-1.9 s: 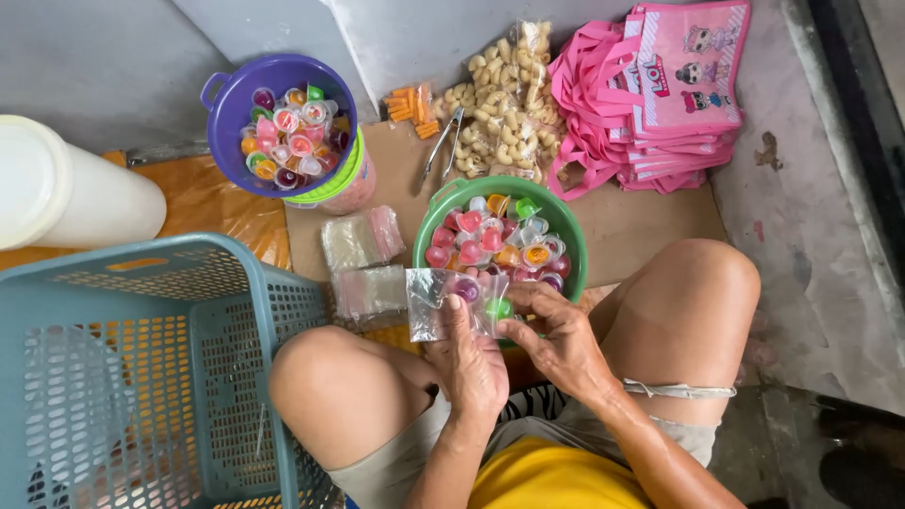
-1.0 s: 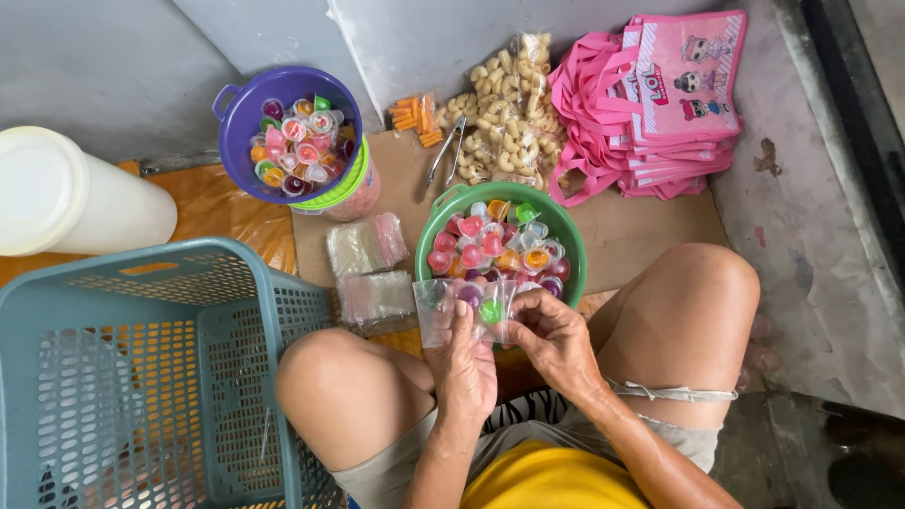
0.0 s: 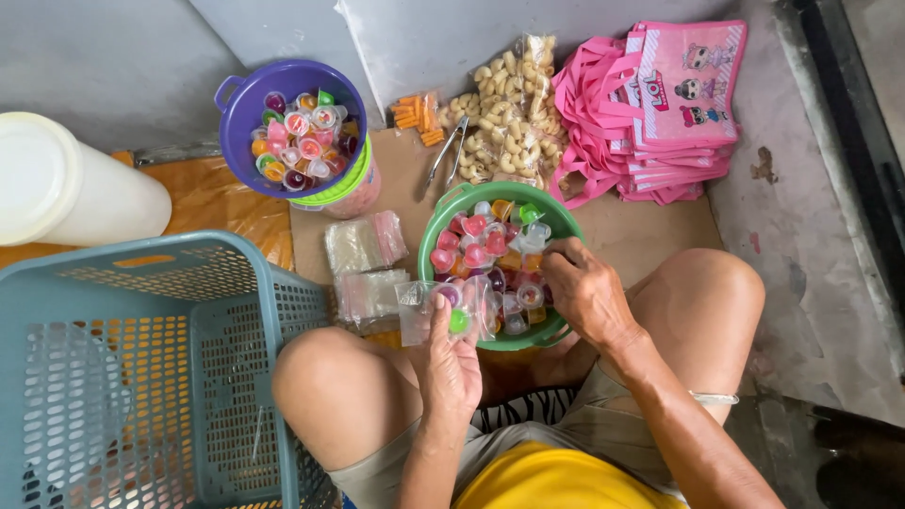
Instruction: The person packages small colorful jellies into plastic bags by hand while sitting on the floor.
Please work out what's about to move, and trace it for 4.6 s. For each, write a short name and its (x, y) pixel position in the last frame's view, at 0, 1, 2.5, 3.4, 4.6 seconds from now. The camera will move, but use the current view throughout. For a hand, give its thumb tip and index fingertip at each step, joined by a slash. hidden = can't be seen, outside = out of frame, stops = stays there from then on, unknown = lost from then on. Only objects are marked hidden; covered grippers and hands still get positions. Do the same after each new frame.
clear zip bag: (445, 311) (467, 314) (504, 346) (507, 341) (512, 337)
green jelly cup: (458, 322) (486, 324) (524, 353) (524, 345) (531, 347)
orange jelly cup: (533, 260) (495, 300) (499, 346) (498, 341) (507, 343)
left hand: (441, 306)/(447, 297) (478, 319)/(469, 291) (490, 329)/(497, 320) (486, 326)/(497, 323) (497, 327)/(508, 322)
right hand: (553, 273)/(546, 267) (514, 324)/(514, 309) (530, 322)/(552, 294) (532, 315)/(555, 291) (523, 327)/(545, 290)

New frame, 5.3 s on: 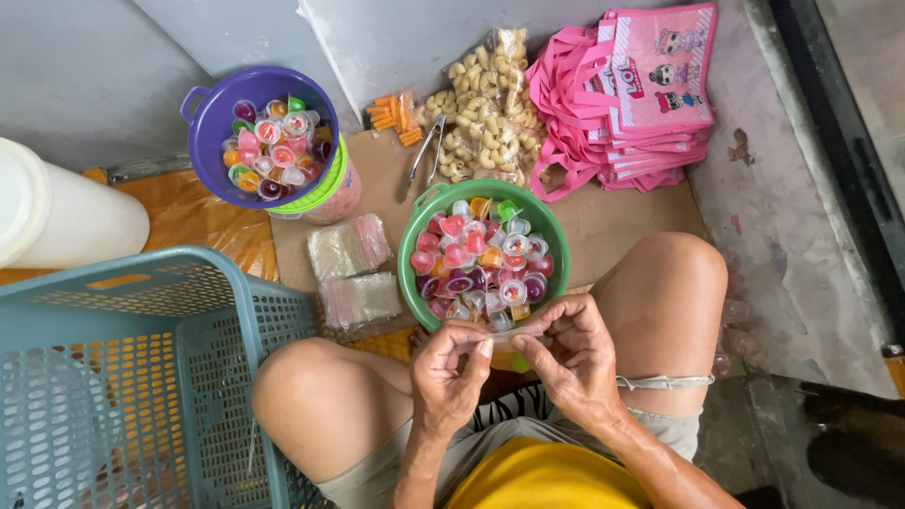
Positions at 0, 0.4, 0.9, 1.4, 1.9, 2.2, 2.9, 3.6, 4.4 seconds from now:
clear zip bag: (505, 348) (502, 352) (526, 357) (745, 171) (658, 195) stops
green jelly cup: (520, 362) (519, 364) (549, 375) (745, 186) (657, 191) stops
orange jelly cup: (494, 354) (496, 361) (532, 366) (742, 166) hidden hidden hidden hidden hidden
left hand: (489, 350)/(487, 343) (468, 354)/(466, 349) (489, 347)/(488, 341) (425, 303)/(423, 282) (348, 309)/(340, 289) (376, 288)/(360, 269) (404, 283)/(369, 287) (386, 282)/(381, 302) (361, 279)/(368, 314)
right hand: (522, 345)/(547, 322) (525, 348)/(549, 327) (565, 367)/(556, 288) (767, 170)/(761, 166) (695, 227)/(683, 245) (723, 204)/(713, 208) (619, 207)/(619, 194) (596, 221)/(598, 205) (633, 260)/(641, 241)

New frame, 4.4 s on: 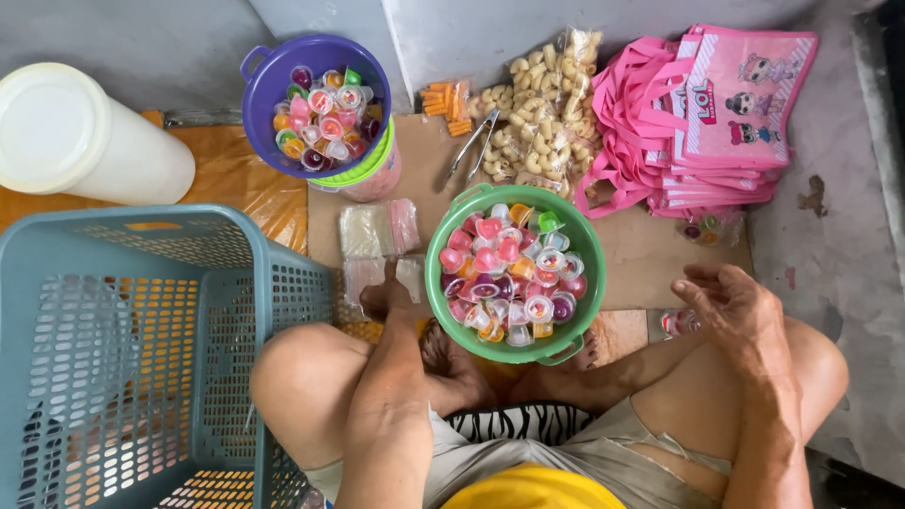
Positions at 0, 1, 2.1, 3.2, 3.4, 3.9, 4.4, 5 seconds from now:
clear zip bag: (385, 280) (292, 258) (342, 299) (519, 323) (514, 315) (498, 316) (441, 283) (446, 285)
left hand: (393, 256)/(393, 292) (242, 246)/(198, 238) (298, 283)/(281, 263) (537, 351)/(528, 321) (530, 330)/(521, 311) (528, 340)/(508, 292) (453, 274)/(439, 255) (457, 280)/(440, 264)
right hand: (681, 293)/(693, 274) (537, 355)/(591, 327) (507, 405)/(508, 402) (566, 337)/(578, 316) (558, 329)/(571, 318) (526, 330)/(539, 296) (506, 246)/(517, 230) (501, 296)/(517, 284)

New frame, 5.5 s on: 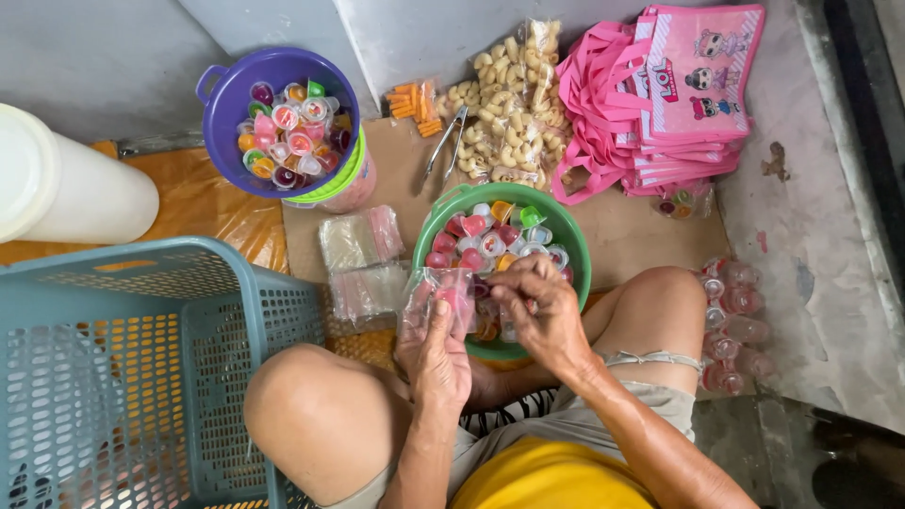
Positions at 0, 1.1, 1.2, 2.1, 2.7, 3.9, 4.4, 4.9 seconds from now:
clear zip bag: (436, 308) (451, 313) (450, 312) (456, 306) (454, 304) (465, 300) stops
purple jelly cup: hidden (484, 302) (485, 304) (473, 307) (467, 309) (479, 317) (481, 317) hidden
left hand: (447, 300)/(428, 283) (476, 314)/(449, 286) (473, 314)/(444, 289) (482, 308)/(449, 274) (440, 301)/(438, 281) (462, 298)/(456, 281) (464, 297)/(453, 279) (476, 308)/(463, 286)
right hand: (496, 287)/(487, 281) (496, 313)/(486, 319) (492, 321)/(485, 320) (496, 313)/(488, 314) (512, 313)/(514, 310) (510, 325)/(503, 295) (521, 321)/(521, 300) (516, 306)/(519, 298)

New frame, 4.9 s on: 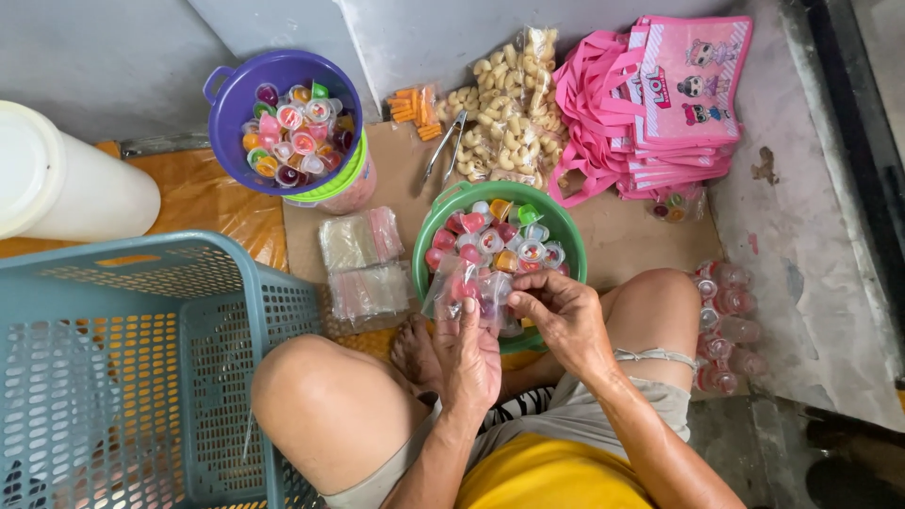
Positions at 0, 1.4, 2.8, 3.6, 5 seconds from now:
clear zip bag: (467, 296) (467, 298) (511, 326) (518, 325) (523, 336)
whitish jelly cup: (498, 288) (477, 283) hidden hidden hidden
left hand: (473, 299)/(460, 279) (482, 296)/(452, 276) (499, 306)/(503, 298) (502, 308)/(509, 305) (531, 325)/(529, 322)
right hand: (511, 298)/(515, 290) (499, 315)/(495, 304) (544, 298)/(553, 285) (535, 298)/(555, 281) (543, 315)/(568, 296)

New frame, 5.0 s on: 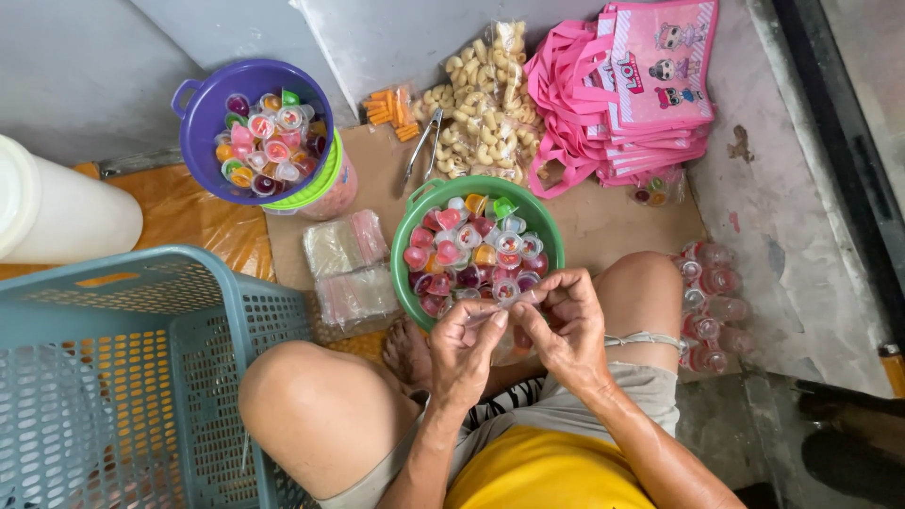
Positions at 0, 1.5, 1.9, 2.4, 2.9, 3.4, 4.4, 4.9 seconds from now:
clear zip bag: (509, 329) (699, 219) (689, 201) stops
clear zip bag: hidden hidden hidden (355, 294) (277, 266) (432, 284) (450, 281) (381, 282)
left hand: (509, 318)/(508, 315) (412, 307)/(415, 285) (214, 320)/(212, 299) (375, 304)/(369, 286) (267, 267)/(268, 260) (382, 292)/(391, 303) (486, 296)/(468, 274) (387, 265)/(386, 263)
right hand: (519, 307)/(542, 287) (710, 214)/(711, 211) (670, 234)/(688, 233) (649, 242)/(659, 240) (635, 227)/(643, 214) (493, 291)/(499, 266) (492, 285)/(529, 287) (461, 299)/(462, 283)

